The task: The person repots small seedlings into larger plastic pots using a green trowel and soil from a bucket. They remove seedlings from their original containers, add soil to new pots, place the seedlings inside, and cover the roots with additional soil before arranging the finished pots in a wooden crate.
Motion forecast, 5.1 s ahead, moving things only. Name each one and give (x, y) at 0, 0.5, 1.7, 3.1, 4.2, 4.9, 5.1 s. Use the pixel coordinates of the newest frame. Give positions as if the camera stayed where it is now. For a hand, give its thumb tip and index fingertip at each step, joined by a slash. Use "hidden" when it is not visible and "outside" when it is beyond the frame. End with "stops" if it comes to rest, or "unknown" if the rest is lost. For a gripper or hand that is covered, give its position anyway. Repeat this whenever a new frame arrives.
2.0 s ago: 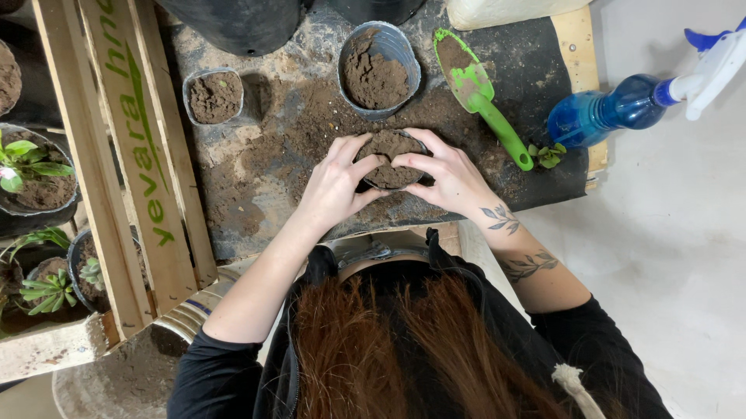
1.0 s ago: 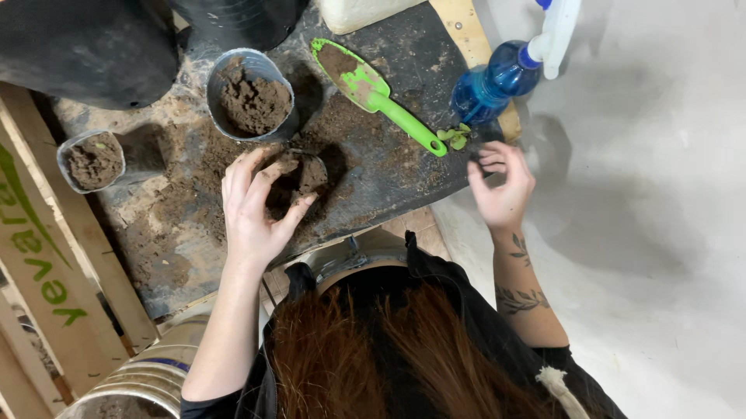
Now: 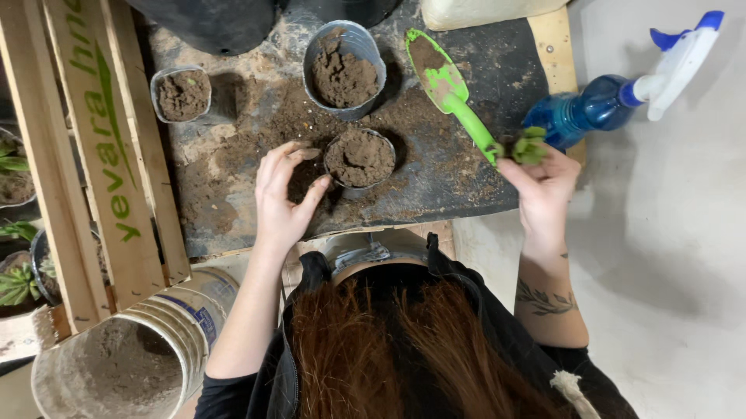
small green seedling: (528, 147) (354, 163) (355, 155) stops
left hand: (333, 175)/(311, 155) (356, 193)/(339, 159) (357, 199)/(340, 145) (360, 190)/(344, 175) (365, 197)/(353, 177) (311, 99)/(325, 86) (342, 82)/(353, 75)
right hand: (498, 159)/(514, 144) (366, 160)/(365, 145) (375, 151)/(357, 133) (363, 207)/(368, 154) (370, 208)/(363, 168) (372, 194)/(370, 140) (381, 190)/(388, 137)

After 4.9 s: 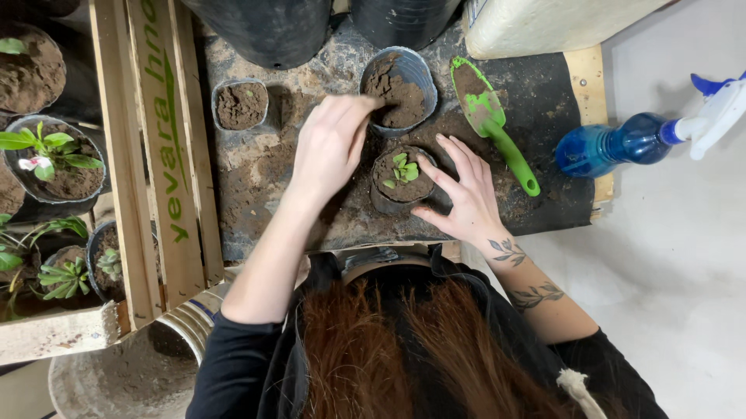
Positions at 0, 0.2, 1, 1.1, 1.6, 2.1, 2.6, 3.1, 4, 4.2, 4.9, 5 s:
left hand: (366, 117)/(380, 106) (387, 101)/(397, 94) (376, 93)/(395, 90) (375, 96)/(398, 91) (373, 155)/(381, 132) (374, 177)/(374, 157) (369, 162)/(368, 152) (378, 178)/(389, 155) (361, 193)/(380, 181) (365, 198)/(387, 171) (377, 209)/(382, 186) (377, 206)/(381, 186)
right hand: (411, 209)/(416, 158) (423, 206)/(437, 157) (477, 201)/(500, 166) (468, 198)/(489, 162) (452, 195)/(470, 157) (445, 194)/(459, 158) (443, 192)/(455, 157) (442, 185)/(450, 152) (448, 187)/(457, 155) (432, 203)/(451, 152) (399, 211)/(416, 152) (396, 212)/(414, 148)

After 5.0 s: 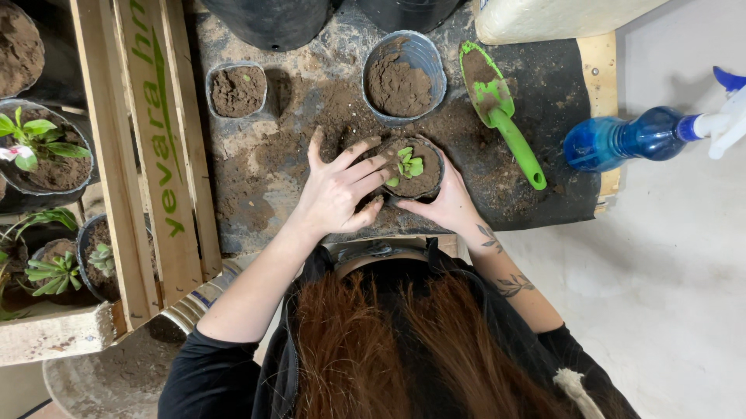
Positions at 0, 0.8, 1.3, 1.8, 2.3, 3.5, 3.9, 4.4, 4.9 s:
small black plastic pot with soil: (411, 171) (411, 170) (382, 182) (127, 221) outside (104, 7) (117, 6) (129, 1) outside
small green seedling: (408, 164) (412, 163) (384, 170) (136, 174) outside outside outside outside outside
left hand: (381, 202)/(385, 180) (363, 200)/(370, 163) (374, 208)/(346, 143) (232, 225)/(79, 153) (7, 147)/outside (159, 26)/outside (169, 22)/outside (175, 25)/(108, 6) (185, 3)/outside
right hand: (399, 207)/(420, 141) (393, 196)/(419, 148) (367, 206)/(387, 152) (206, 253)/(101, 139) outside (299, 191)/(281, 148) (301, 206)/(287, 167) (291, 218)/(276, 184) (307, 226)/(293, 197)

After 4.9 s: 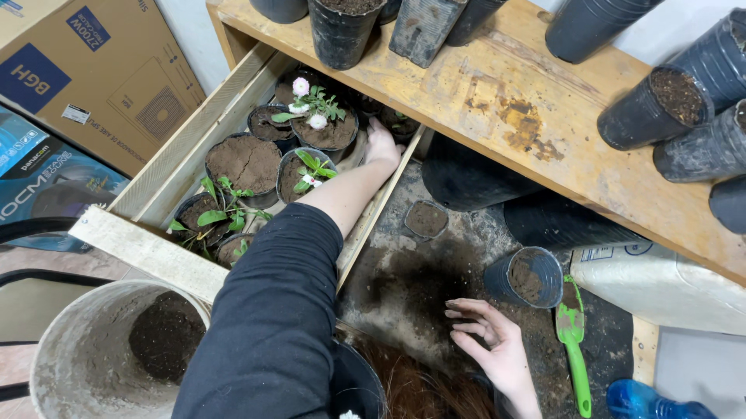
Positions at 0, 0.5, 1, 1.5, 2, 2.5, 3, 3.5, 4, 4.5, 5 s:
ribbed blue-gray plastic pot: (527, 278) (527, 278) (527, 278) (527, 278) (540, 276) (543, 279) (534, 331) (519, 323) (514, 315) stops
green plastic trowel: (571, 340) (571, 340) (571, 340) (571, 340) (590, 339) (576, 334) (586, 348) (576, 354) (576, 348) (569, 350) (600, 340)
left hand: (406, 145)/(370, 116) (395, 139)/(391, 128) (344, 249)/(351, 227) (388, 256)/(413, 245) (515, 301)/(518, 258) (529, 307)/(523, 256) (533, 361)/(510, 304) (494, 353)/(510, 295) (459, 324)/(447, 277) (471, 311)/(475, 272) (433, 326)/(422, 300)
right hand: (453, 333)/(454, 307) (431, 361)/(432, 334) (416, 391)/(417, 358) outside/(541, 408) (586, 393)/(602, 378) (571, 369)/(586, 360) (587, 381)/(598, 370) (576, 388)/(588, 374) (581, 383)/(593, 370) (571, 386)/(584, 372) (614, 378)/(625, 362)

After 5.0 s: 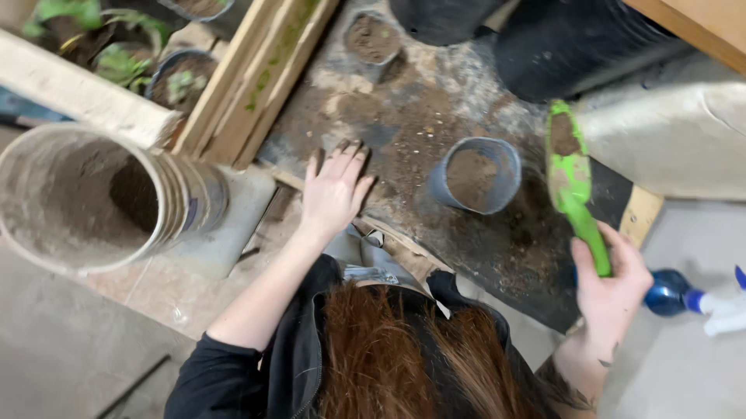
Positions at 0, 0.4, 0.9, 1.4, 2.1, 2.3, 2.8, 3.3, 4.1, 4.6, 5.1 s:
green plastic trowel: (572, 199) (349, 198) (95, 209) (131, 201) (122, 198) (112, 200) (73, 207) (62, 196) outside (358, 153) (576, 215)
left hand: (373, 177)/(367, 149) (257, 214)/(259, 202) (103, 282)/(105, 279) (56, 267)/(58, 262) (63, 265)/(62, 259) (62, 264)/(61, 257) (69, 254)/(61, 249) (67, 249)/(53, 245) (87, 219)/(99, 211) (273, 235)/(287, 228) (449, 212)/(461, 125)
right hand: (577, 241)/(596, 224) (391, 231)/(379, 205) (116, 199)/(126, 191) (144, 195)/(159, 185) (143, 194)/(146, 187) (137, 198)/(137, 189) (109, 202)/(106, 190) (108, 199)/(103, 180) outside (390, 218)/(406, 162) (607, 246)/(619, 223)

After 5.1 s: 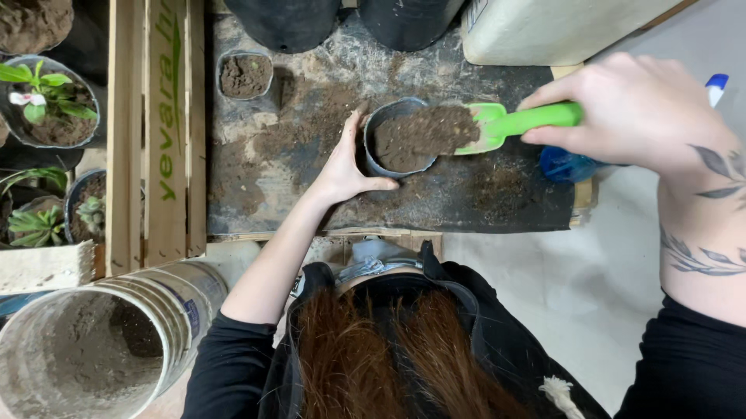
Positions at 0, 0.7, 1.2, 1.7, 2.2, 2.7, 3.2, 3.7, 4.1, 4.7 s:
green plastic trowel: (490, 126) (453, 96) (501, 93) (246, 251) (92, 346) (186, 294) (183, 293) (174, 334) (156, 339) (69, 344)
left hand: (395, 185)/(362, 105) (407, 184)/(377, 114) (387, 199)/(340, 131) (214, 309)/(198, 293) outside outside outside outside outside (73, 411)/(58, 418)
right hand: (530, 136)/(533, 111) (502, 80)/(512, 117) (547, 105)/(541, 68) (242, 240)/(194, 179) (97, 340)/(94, 331) (170, 288)/(178, 281) (182, 286)/(188, 281) (177, 333)/(178, 322) (163, 337)/(162, 328) (93, 336)/(86, 326)

